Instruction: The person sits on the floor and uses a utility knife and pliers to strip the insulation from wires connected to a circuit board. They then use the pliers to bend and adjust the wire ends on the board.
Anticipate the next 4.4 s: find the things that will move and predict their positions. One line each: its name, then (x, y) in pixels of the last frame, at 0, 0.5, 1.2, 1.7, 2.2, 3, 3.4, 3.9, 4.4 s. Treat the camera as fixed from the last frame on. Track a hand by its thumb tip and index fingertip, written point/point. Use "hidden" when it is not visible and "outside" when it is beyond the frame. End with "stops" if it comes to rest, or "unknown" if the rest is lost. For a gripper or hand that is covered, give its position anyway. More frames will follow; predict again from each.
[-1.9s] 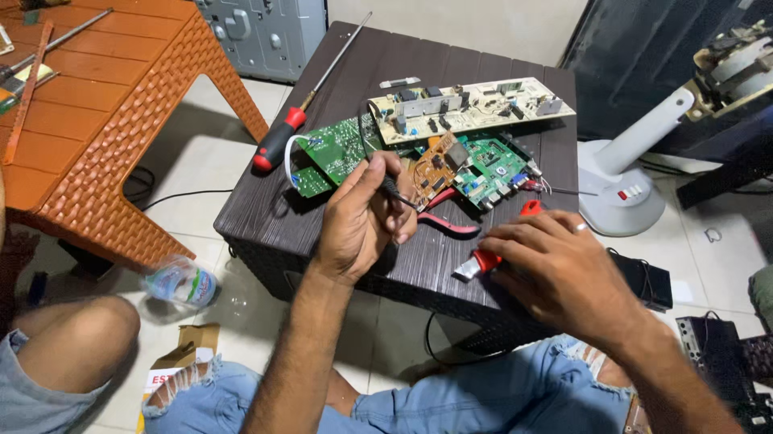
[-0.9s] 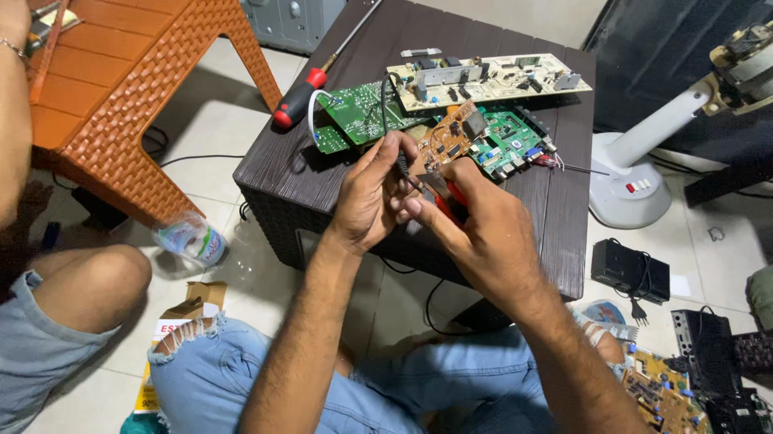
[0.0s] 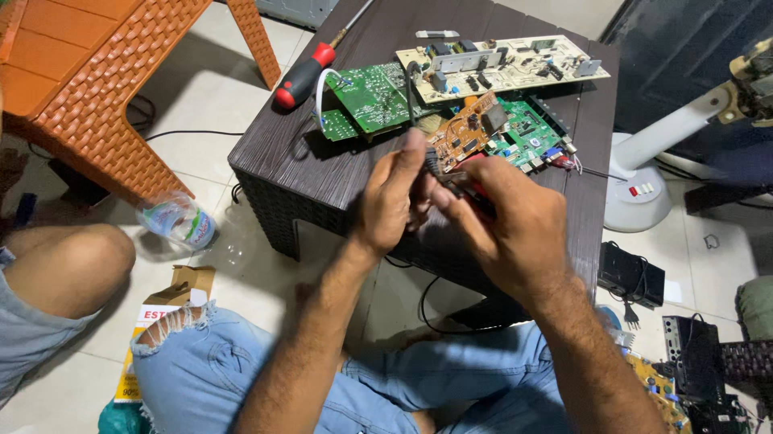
red utility knife: (479, 194) (552, 173) (529, 222) (522, 241) (515, 248) (505, 240) (521, 232) (509, 228) (504, 227)
black cable: (431, 160) (476, 159) (474, 197) (475, 215) (473, 218) (460, 209) (470, 206) (456, 202) (453, 202)
long beige circuit board: (500, 68) (493, 64) (483, 66) stops
left hand: (414, 138)/(423, 200) (475, 172)/(472, 147) (473, 196)/(497, 169) (470, 218)/(492, 200) (464, 214)/(490, 200) (456, 196)/(462, 197) (467, 205)/(480, 195) (459, 203)/(461, 194) (454, 201)/(442, 202)
right hand: (442, 195)/(459, 183) (505, 166)/(518, 167) (482, 230)/(500, 214) (471, 243)/(512, 237) (467, 242)/(511, 245) (462, 232)/(509, 242) (477, 223)/(517, 229) (469, 221)/(505, 227) (462, 220)/(499, 227)

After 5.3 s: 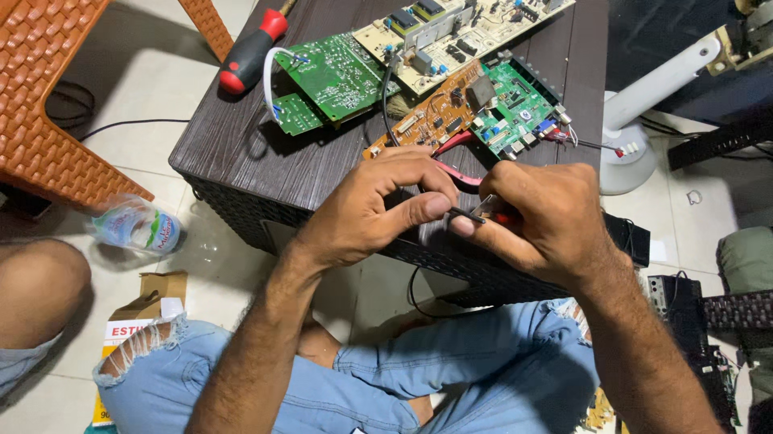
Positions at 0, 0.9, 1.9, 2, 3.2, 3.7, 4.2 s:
red utility knife: (502, 217) (489, 212) (490, 200) (491, 200) (520, 213) (513, 225) (513, 225)
black cable: (447, 209) (426, 198) (431, 193) (431, 192) (451, 186) (446, 195) (434, 204)
left hand: (450, 201)/(448, 212) (437, 204)/(428, 194) (442, 192)/(425, 187) (442, 192)/(426, 187) (439, 191)/(444, 184) (437, 199)/(434, 206) (426, 198)/(435, 209)
right hand: (458, 220)/(500, 213) (453, 219)/(474, 206) (449, 202)/(489, 200) (450, 201)/(489, 200) (464, 191)/(459, 191) (463, 199)/(458, 223) (464, 203)/(449, 229)

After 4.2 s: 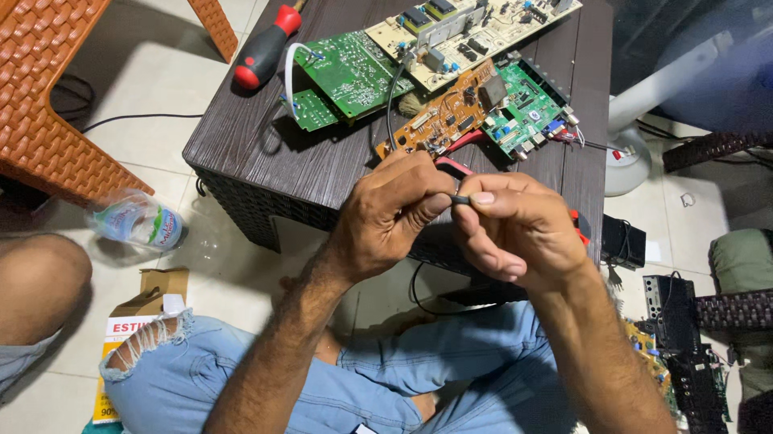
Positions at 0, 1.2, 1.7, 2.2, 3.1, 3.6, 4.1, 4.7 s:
red utility knife: (529, 221) (529, 221) (529, 221) (535, 205) (577, 79) (568, 82) (570, 83) (565, 112)
black cable: (454, 199) (446, 179) (417, 188) (420, 180) (502, 70) (504, 87) (507, 86) (518, 93)
left hand: (449, 193)/(456, 204) (440, 179)/(416, 206) (443, 184)/(439, 197) (448, 178)/(441, 184) (498, 80)/(507, 62) (512, 88)/(519, 70) (514, 84)/(519, 71) (526, 87)/(534, 85)
right hand: (483, 199)/(467, 225) (458, 186)/(467, 187) (489, 194)/(517, 164) (511, 226)/(517, 189) (509, 102)/(539, 69) (516, 99)/(522, 90) (539, 89)/(520, 91) (548, 93)/(521, 113)

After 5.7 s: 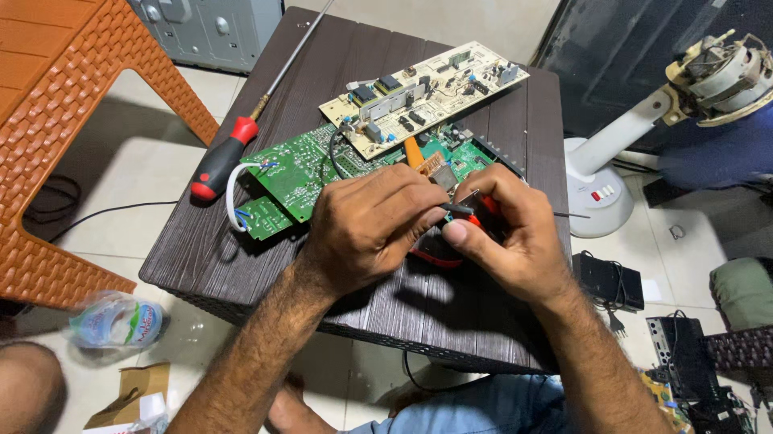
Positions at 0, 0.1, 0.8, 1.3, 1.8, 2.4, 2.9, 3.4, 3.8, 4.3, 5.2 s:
red utility knife: (484, 212) (484, 211) (483, 215) (482, 215) (479, 222) (477, 228) (478, 229) (480, 227) (480, 227) (481, 226) (492, 219)
left hand: (447, 210)/(450, 204) (448, 212)/(452, 206) (445, 219)/(451, 211) (446, 219)/(451, 213) (447, 220)/(452, 213) (446, 220)/(444, 223) (446, 221)/(443, 222) (446, 221)/(444, 221) (448, 219)/(442, 220) (447, 218)/(435, 225) (450, 217)/(454, 213)
right hand: (447, 226)/(455, 209) (447, 225)/(457, 212) (445, 225)/(451, 217) (442, 227)/(453, 218) (441, 230)/(447, 219) (441, 232)/(448, 221) (441, 231)/(454, 222) (439, 232)/(454, 223) (437, 230)/(454, 221) (438, 230)/(454, 222) (437, 227)/(476, 213)

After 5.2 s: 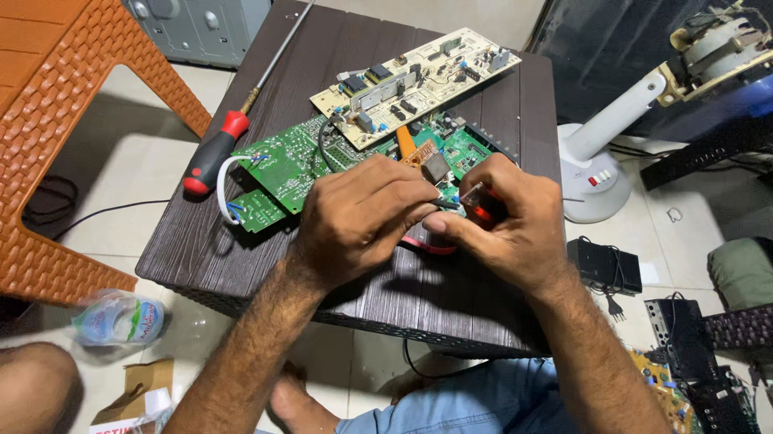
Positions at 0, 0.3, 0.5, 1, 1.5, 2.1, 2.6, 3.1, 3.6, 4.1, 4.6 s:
red utility knife: (481, 206) (468, 198) (466, 198) (477, 241) (474, 232) (476, 229) (473, 203) (472, 204) (472, 216) stops
black cable: (440, 203) (440, 204) (441, 202) (440, 208) (433, 196) (438, 193) (438, 195) (440, 205) (443, 219) stops
left hand: (438, 205)/(442, 200) (438, 206)/(443, 201) (437, 204)/(442, 203) (434, 208)/(429, 212) (422, 193)/(414, 205) (433, 206)/(434, 193) (432, 201)/(436, 191) (433, 209)/(433, 197) (426, 216)/(437, 208) stops
right hand: (427, 216)/(466, 201) (447, 198)/(443, 197) (458, 188)/(448, 208) (463, 188)/(439, 228) (456, 198)/(434, 201) (463, 174)/(440, 208) (429, 209)/(437, 197) (442, 216)/(452, 209) (441, 230)/(451, 222) (437, 220)/(452, 213) (437, 223)/(451, 213)

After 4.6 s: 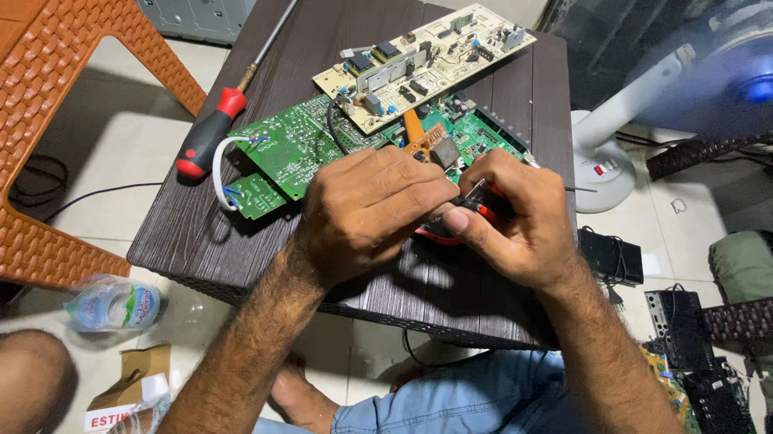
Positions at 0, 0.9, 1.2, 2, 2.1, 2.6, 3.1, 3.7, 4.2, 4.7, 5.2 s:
red utility knife: (487, 204) (486, 200) (484, 202) (483, 203) (483, 205) (486, 198) (484, 199) (486, 197) (493, 194) (493, 161) (484, 177)
black cable: (457, 201) (459, 196) (458, 197) (451, 201) (451, 202) (454, 195) (453, 195) (453, 195) (447, 187) (446, 181) (430, 173)
left hand: (445, 207)/(456, 193) (441, 194)/(457, 187) (442, 196)/(453, 190) (439, 193)/(442, 204) (437, 192)/(437, 210) (447, 192)/(447, 195) (447, 197)/(441, 198) (444, 196)/(442, 195) (441, 190)/(435, 183) (440, 184)/(434, 186) (422, 170)/(431, 187)
right hand: (449, 212)/(463, 201) (455, 204)/(464, 197) (452, 207)/(465, 202) (450, 206)/(465, 202) (450, 207)/(466, 204) (454, 205)/(464, 198) (455, 205)/(462, 197) (459, 204)/(470, 207) (449, 202)/(473, 184) (472, 155)/(491, 147) (460, 162)/(464, 160)

